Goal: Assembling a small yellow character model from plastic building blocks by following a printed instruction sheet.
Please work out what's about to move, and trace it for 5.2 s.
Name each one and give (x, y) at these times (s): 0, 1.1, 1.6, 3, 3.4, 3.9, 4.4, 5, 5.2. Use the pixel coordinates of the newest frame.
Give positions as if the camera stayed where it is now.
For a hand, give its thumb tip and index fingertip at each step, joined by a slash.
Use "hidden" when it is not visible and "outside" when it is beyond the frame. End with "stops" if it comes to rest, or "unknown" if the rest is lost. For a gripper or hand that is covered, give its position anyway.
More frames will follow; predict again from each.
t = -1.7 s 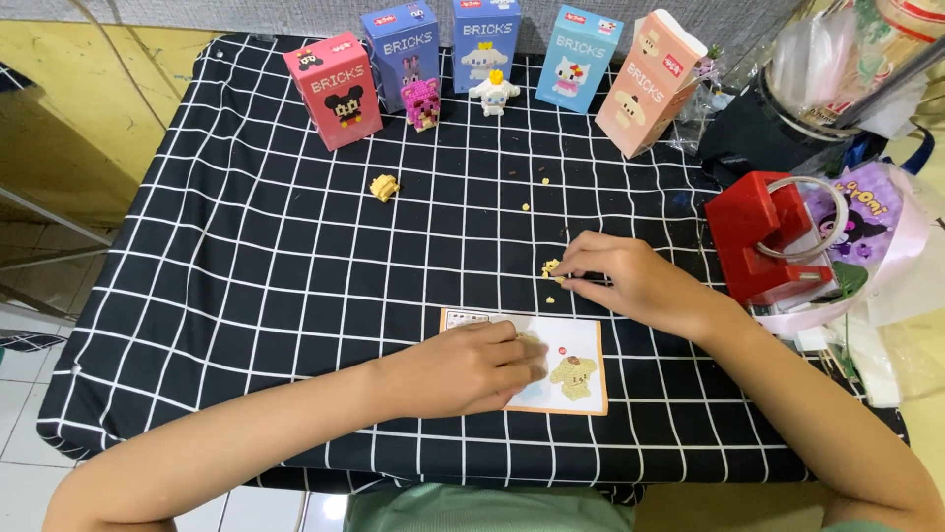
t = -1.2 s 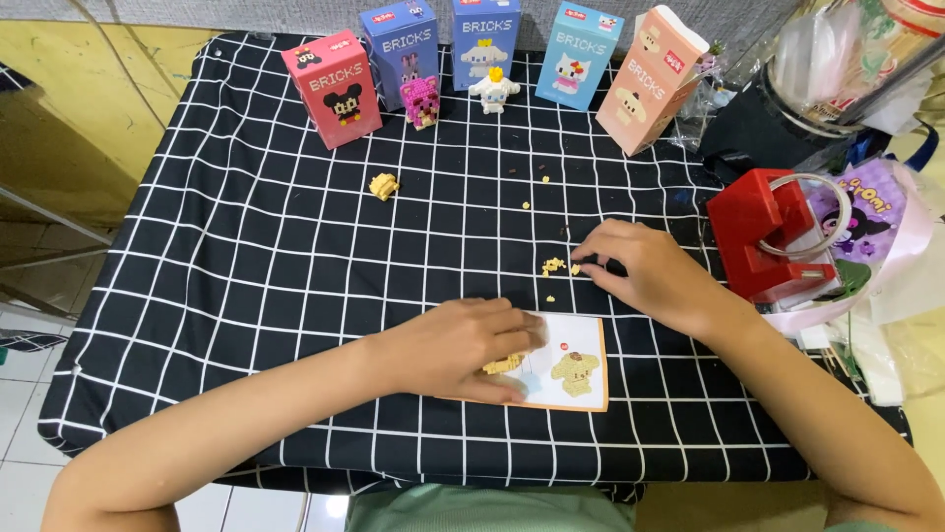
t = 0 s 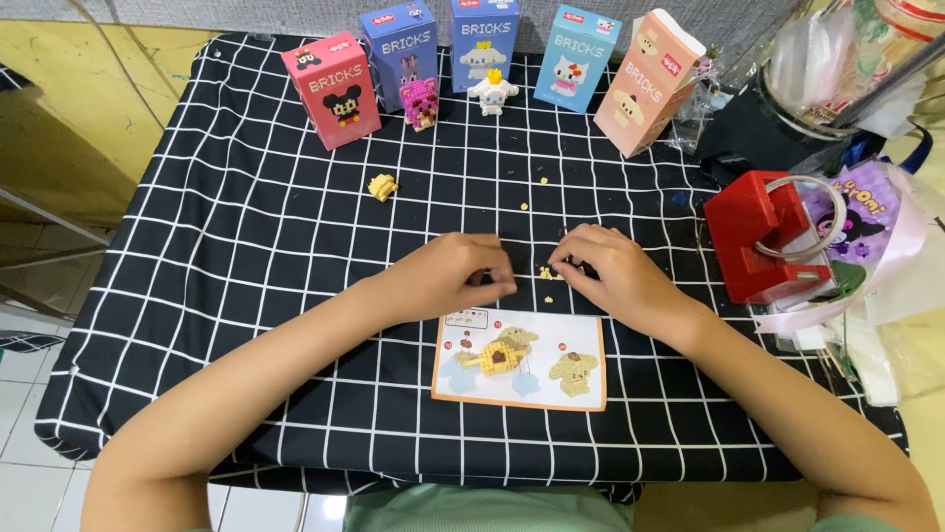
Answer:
yellow brick character head: (499, 356) (506, 305) (516, 313) (518, 320) (521, 333) (523, 335) (523, 334) (519, 309) (525, 318)
tiny yellow brick: hidden (560, 300) (548, 315) hidden hidden hidden hidden hidden hidden
left hand: (510, 290)/(507, 288) (505, 328)/(514, 292) (519, 336)/(526, 303) (524, 346)/(518, 322) (521, 346)/(529, 330) (517, 346)/(528, 330) (525, 355)/(538, 335) (516, 327)/(523, 289) (523, 340)/(523, 299)
right hand: (556, 265)/(553, 266) (565, 302)/(553, 292) (558, 316)/(548, 310) (543, 325)/(530, 311) (547, 334)/(532, 323) (545, 338)/(532, 308) (537, 345)/(520, 300) (543, 338)/(547, 287) (534, 338)/(530, 308)

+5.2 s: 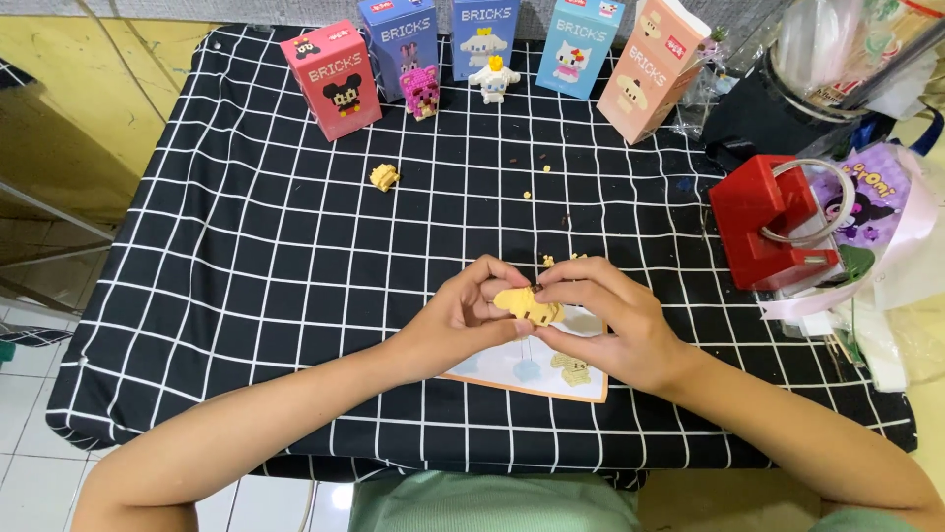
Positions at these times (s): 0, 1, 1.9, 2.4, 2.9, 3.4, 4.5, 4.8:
yellow brick character head: (529, 306) (518, 298) (524, 283) (529, 294) (531, 306) (531, 327) (537, 355) (537, 319)
left hand: (527, 328)/(527, 287) (535, 327)/(517, 281) (527, 306)/(524, 263) (520, 316)/(524, 292) (506, 326)/(515, 326) (514, 339)/(517, 354) (518, 375)/(518, 384) (524, 348)/(523, 322)
right hand: (537, 326)/(534, 295) (537, 306)/(529, 307) (544, 292)/(540, 264) (543, 307)/(540, 280) (543, 318)/(542, 299) (548, 334)/(547, 329) (561, 366)/(555, 383) (546, 337)/(555, 331)

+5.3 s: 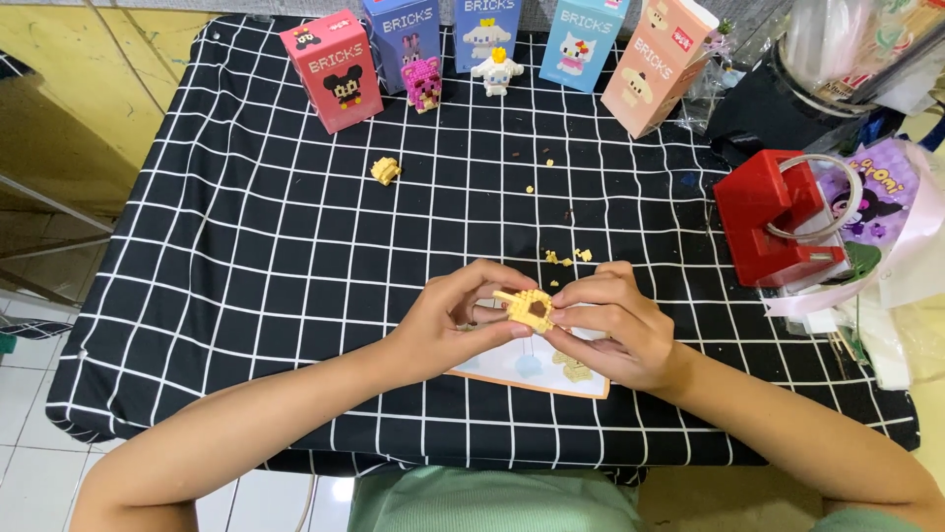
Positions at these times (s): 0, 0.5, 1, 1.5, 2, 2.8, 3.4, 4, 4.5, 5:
yellow brick character head: (529, 309) (514, 278) (475, 226) (469, 218) (468, 216) (475, 228) (468, 225) (477, 230) (460, 227) (450, 227)
small round brown brick: hidden hidden hidden hidden (541, 148) (541, 148) (541, 148) (522, 151) (446, 220) (427, 222)
left hand: (528, 336)/(534, 287) (516, 299)/(514, 254) (481, 244)/(470, 211) (474, 236)/(462, 204) (474, 236)/(461, 202) (481, 249)/(463, 213) (478, 241)/(463, 214) (486, 254)/(470, 215) (477, 245)/(458, 209) (471, 245)/(450, 210)
right hand: (544, 321)/(551, 318) (560, 295)/(567, 283) (570, 281)/(565, 282) (577, 264)/(569, 262) (578, 261)/(568, 260) (589, 241)/(581, 235) (579, 181)/(568, 178) (537, 155)/(527, 156) (486, 219)/(467, 214) (478, 221)/(453, 214)

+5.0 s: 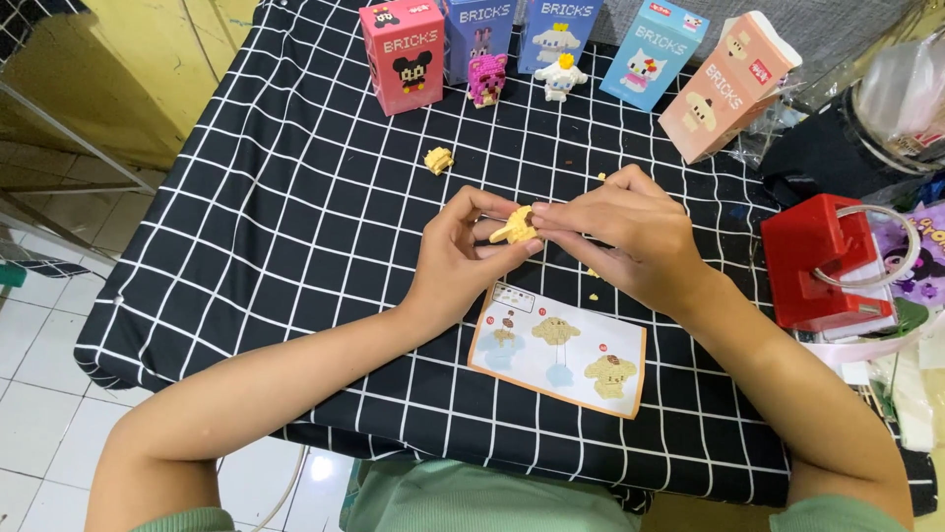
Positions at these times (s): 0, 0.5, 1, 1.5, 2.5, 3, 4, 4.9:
yellow brick character head: (518, 226) (541, 243) (542, 253) (545, 247) (530, 232) (551, 262) (550, 276) (553, 285)
small round brown brick: (530, 219) (553, 248) (556, 258) (558, 258) (549, 238) hidden hidden hidden
left hand: (535, 246)/(516, 209) (545, 267)/(538, 231) (544, 274)/(545, 242) (542, 270)/(545, 237) (542, 258)/(544, 214) (548, 286)/(560, 240) (557, 306)/(569, 255) (559, 311)/(573, 263)
right hand: (549, 224)/(531, 213) (558, 247)/(544, 189) (561, 267)/(540, 212) (557, 281)/(545, 223) (553, 252)/(552, 237) (605, 209)/(615, 207) (575, 280)/(573, 275) (571, 278)/(567, 274)

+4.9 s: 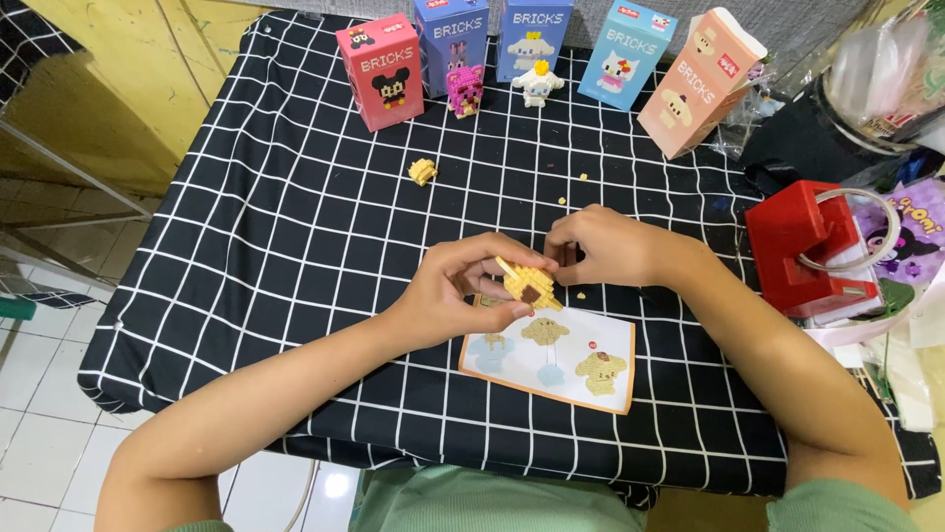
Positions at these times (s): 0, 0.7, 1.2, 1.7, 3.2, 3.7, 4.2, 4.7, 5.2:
yellow brick character head: (529, 285) (528, 279) (486, 210) (510, 228) (501, 225) (507, 230) (514, 243) (519, 245) (519, 270)
thin brown brick: hidden hidden (551, 167) (555, 174) (519, 235) (523, 242) hidden hidden hidden
left hand: (535, 311)/(546, 263) (530, 302)/(542, 257) (488, 220)/(493, 182) (512, 245)/(520, 203) (518, 255)/(508, 205) (520, 260)/(516, 206) (522, 269)/(524, 215) (524, 273)/(530, 217) (516, 293)/(534, 246)
right hand: (555, 278)/(552, 275) (574, 239)/(565, 242) (578, 185)/(568, 181) (561, 182)/(555, 181) (532, 234)/(520, 212) (536, 238)/(527, 211) (536, 254)/(522, 214) (532, 260)/(516, 214) (545, 299)/(524, 274)

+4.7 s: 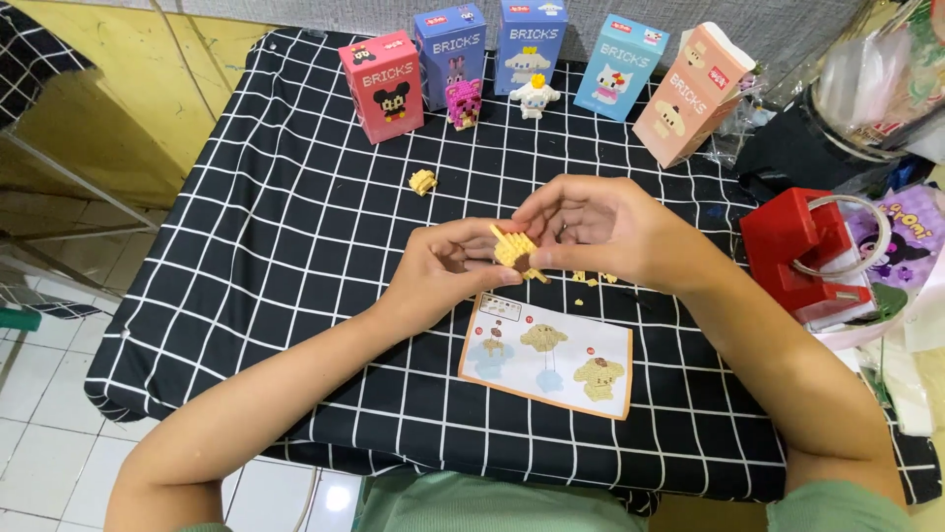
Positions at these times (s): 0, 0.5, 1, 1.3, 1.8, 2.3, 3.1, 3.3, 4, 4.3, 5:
yellow brick character head: (515, 251) (516, 275) (509, 270) (511, 278) (513, 242) (506, 240) (513, 271) (522, 289) (526, 296) (531, 310) (530, 323)
small round brown brick: (547, 280) (547, 280) (547, 280) (547, 280) (547, 280) hidden hidden hidden (559, 270) (541, 299) (540, 316)
left hand: (521, 279)/(527, 224) (513, 297)/(530, 252) (511, 295)/(523, 251) (512, 305)/(533, 256) (509, 271)/(517, 222) (511, 265)/(511, 217) (526, 296)/(524, 250) (529, 320)/(527, 270) (534, 327)/(537, 283) (536, 338)/(543, 291) (540, 352)/(549, 306)
right hand: (528, 265)/(513, 221) (540, 303)/(520, 278) (527, 296)/(516, 278) (539, 305)/(524, 285) (527, 264)/(529, 224) (519, 260)/(521, 209) (559, 280)/(551, 281) (550, 285)/(543, 287) (564, 269)/(557, 268) (549, 308)/(539, 300) (551, 322)/(530, 304)

